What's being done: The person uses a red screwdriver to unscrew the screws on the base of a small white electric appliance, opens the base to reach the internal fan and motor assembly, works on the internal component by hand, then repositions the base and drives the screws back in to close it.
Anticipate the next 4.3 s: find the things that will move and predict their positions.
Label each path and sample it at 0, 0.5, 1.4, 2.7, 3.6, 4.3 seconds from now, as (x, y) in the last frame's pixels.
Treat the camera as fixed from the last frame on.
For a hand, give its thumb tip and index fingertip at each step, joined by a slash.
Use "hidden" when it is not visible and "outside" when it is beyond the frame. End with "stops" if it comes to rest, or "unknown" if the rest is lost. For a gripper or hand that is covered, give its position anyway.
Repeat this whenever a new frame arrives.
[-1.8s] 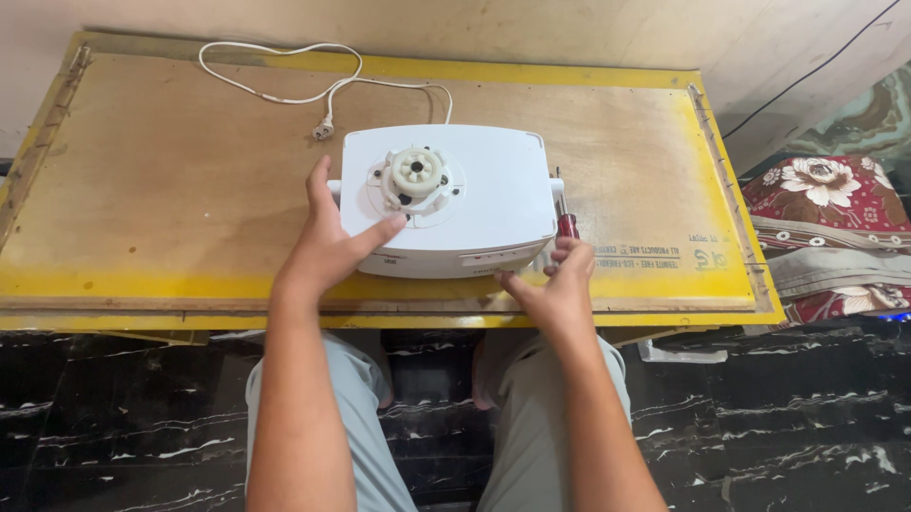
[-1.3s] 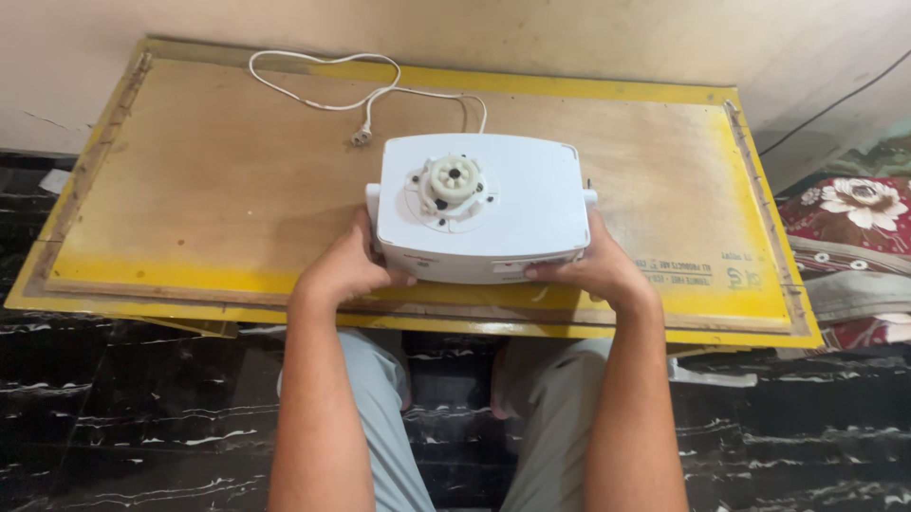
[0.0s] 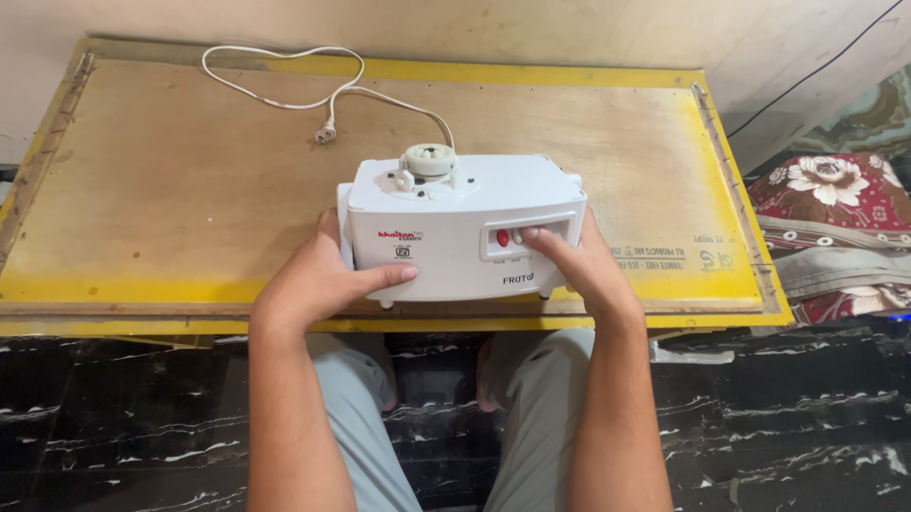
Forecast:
white mixer grinder base with power cord: (463, 228) (457, 235) (457, 228) (459, 189) (460, 186) (459, 173)
left hand: (412, 273)/(360, 211) (404, 290)/(354, 212) (365, 212)/(356, 214) (418, 268)/(376, 146) (415, 255)/(381, 145) (426, 240)/(345, 135)
right hand: (528, 232)/(550, 185) (546, 250)/(550, 212) (541, 237)/(539, 218) (547, 189)/(534, 206) (549, 183)/(530, 194) (537, 193)/(535, 178)

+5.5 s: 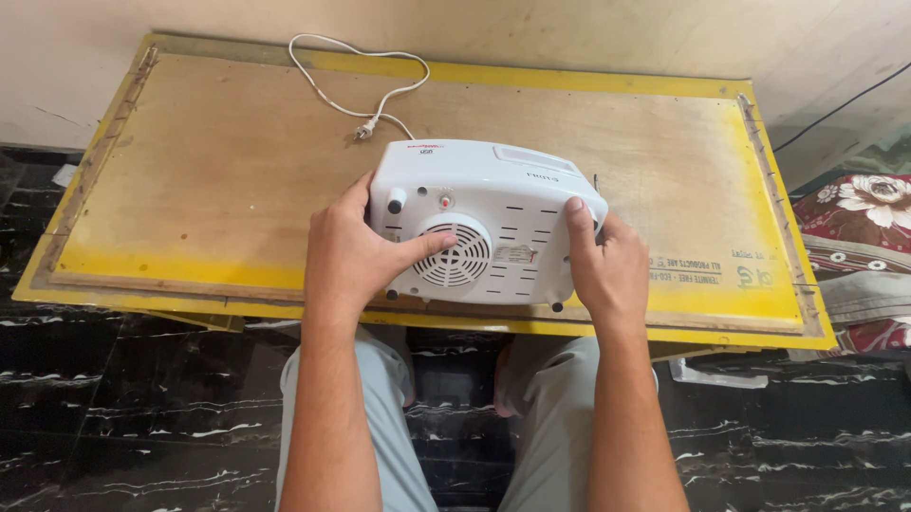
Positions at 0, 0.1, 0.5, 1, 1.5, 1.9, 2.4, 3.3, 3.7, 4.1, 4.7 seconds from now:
left hand: (452, 242)/(399, 180) (450, 243)/(387, 172) (446, 236)/(388, 155) (444, 213)/(394, 159) (444, 211)/(394, 154) (442, 206)/(394, 157) (443, 208)/(392, 154) (438, 206)/(389, 159) (436, 206)/(388, 161) (415, 201)/(376, 150) (405, 189)/(385, 158)
right hand: (573, 201)/(577, 212) (575, 200)/(576, 216) (575, 197)/(578, 200) (574, 194)/(578, 197) (573, 193)/(578, 197) (572, 192)/(579, 194) (570, 191)/(576, 195) (566, 189)/(571, 199) (565, 193)/(569, 201) (555, 198)/(567, 208) (557, 196)/(567, 200)

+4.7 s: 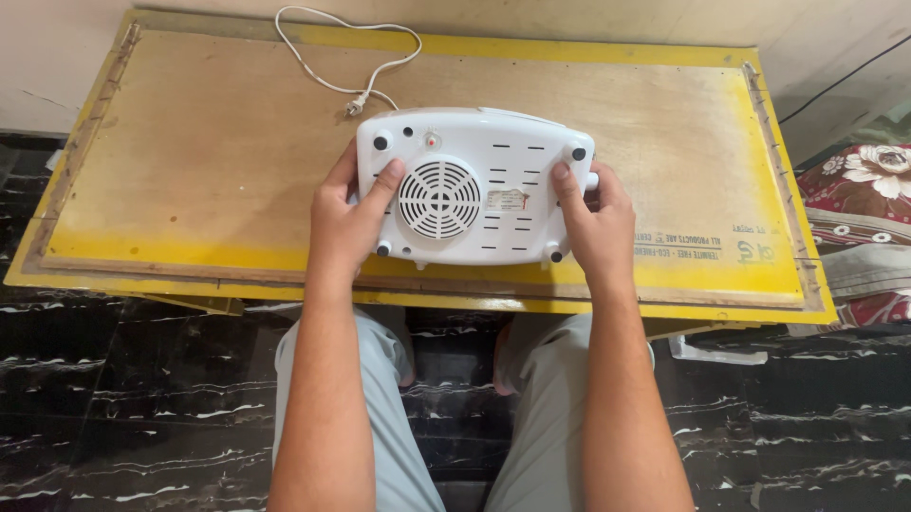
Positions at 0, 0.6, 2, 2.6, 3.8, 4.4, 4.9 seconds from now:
red-handled screwdriver: hidden hidden (603, 229) (600, 214) (440, 83) (425, 101) (408, 114)
left hand: (400, 163)/(379, 131) (403, 175)/(386, 167) (407, 176)/(373, 184) (406, 176)/(355, 127) (403, 165)/(392, 131) (406, 163)/(399, 124) (409, 162)/(398, 123)
right hand: (558, 169)/(568, 173) (567, 175)/(570, 189) (617, 187)/(612, 195) (595, 248)/(615, 246) (459, 101)/(495, 30) (437, 114)/(464, 40) (407, 131)/(417, 76)

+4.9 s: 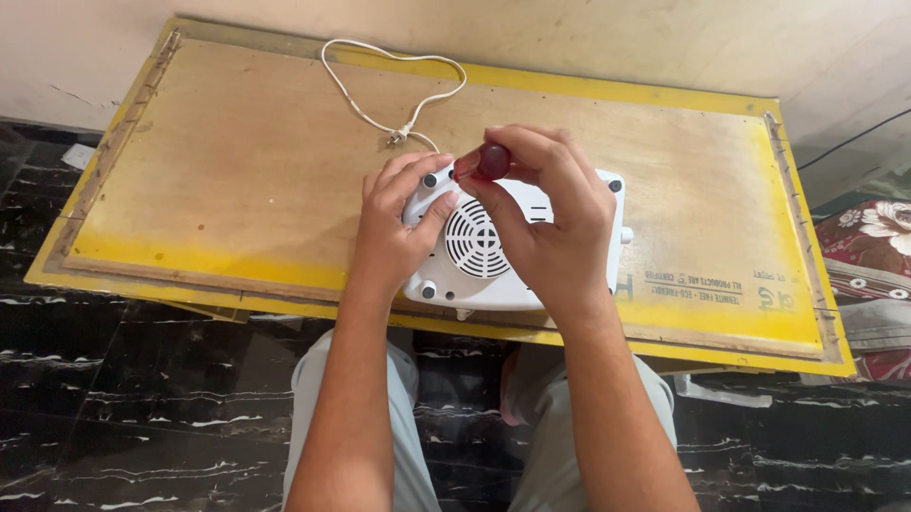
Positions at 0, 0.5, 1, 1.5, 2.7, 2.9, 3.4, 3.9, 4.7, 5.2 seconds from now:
red-handled screwdriver: (481, 164) (473, 172) (467, 174) (469, 172) (470, 176) (468, 175) (467, 175) (474, 170) stops
right hand: (470, 175)/(492, 128) (446, 183)/(494, 166) (450, 187)/(479, 146) (458, 182)/(491, 158) (454, 184)/(483, 171) (458, 176)/(482, 169) (483, 184)/(480, 173) (459, 181)/(487, 145) (464, 198)/(478, 142) (484, 177)/(483, 152)

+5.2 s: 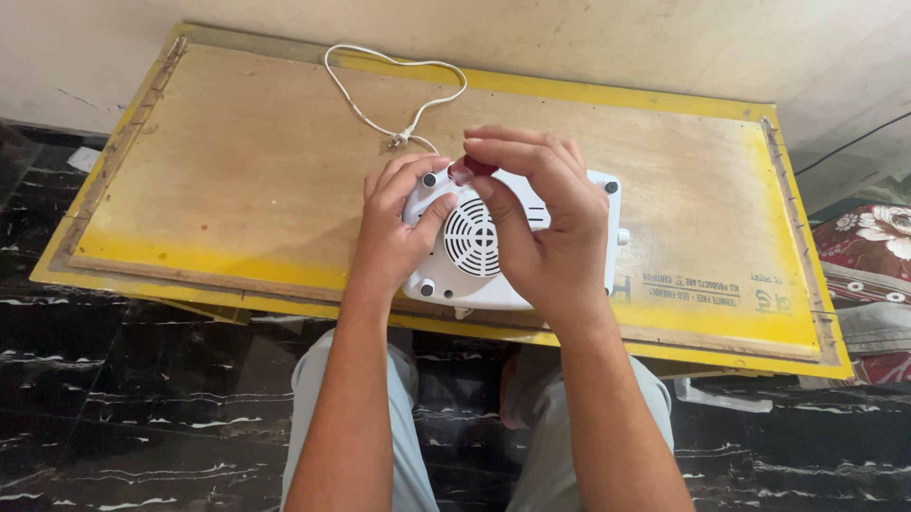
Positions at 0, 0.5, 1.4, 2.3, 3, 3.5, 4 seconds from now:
right hand: (480, 177)/(479, 153) (473, 185)/(474, 151) (469, 196)/(474, 160) (486, 184)/(480, 171) (483, 176)/(484, 156) (446, 187)/(473, 151) (476, 178)/(476, 167)

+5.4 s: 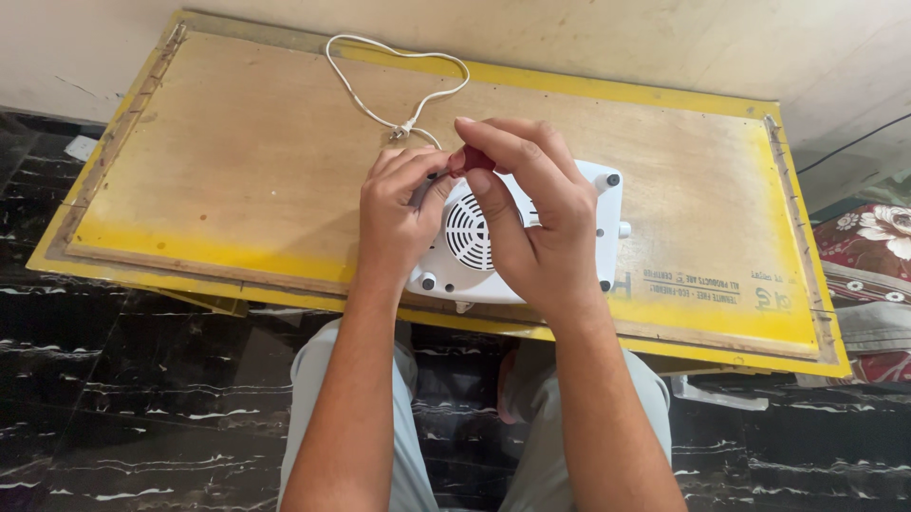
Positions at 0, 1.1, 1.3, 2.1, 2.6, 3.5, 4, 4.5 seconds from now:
right hand: (473, 166)/(468, 133) (491, 162)/(464, 149) (492, 161)/(461, 143) (446, 186)/(484, 150) (494, 160)/(475, 151) (486, 174)/(461, 144) (490, 181)/(483, 116) (459, 189)/(486, 138)

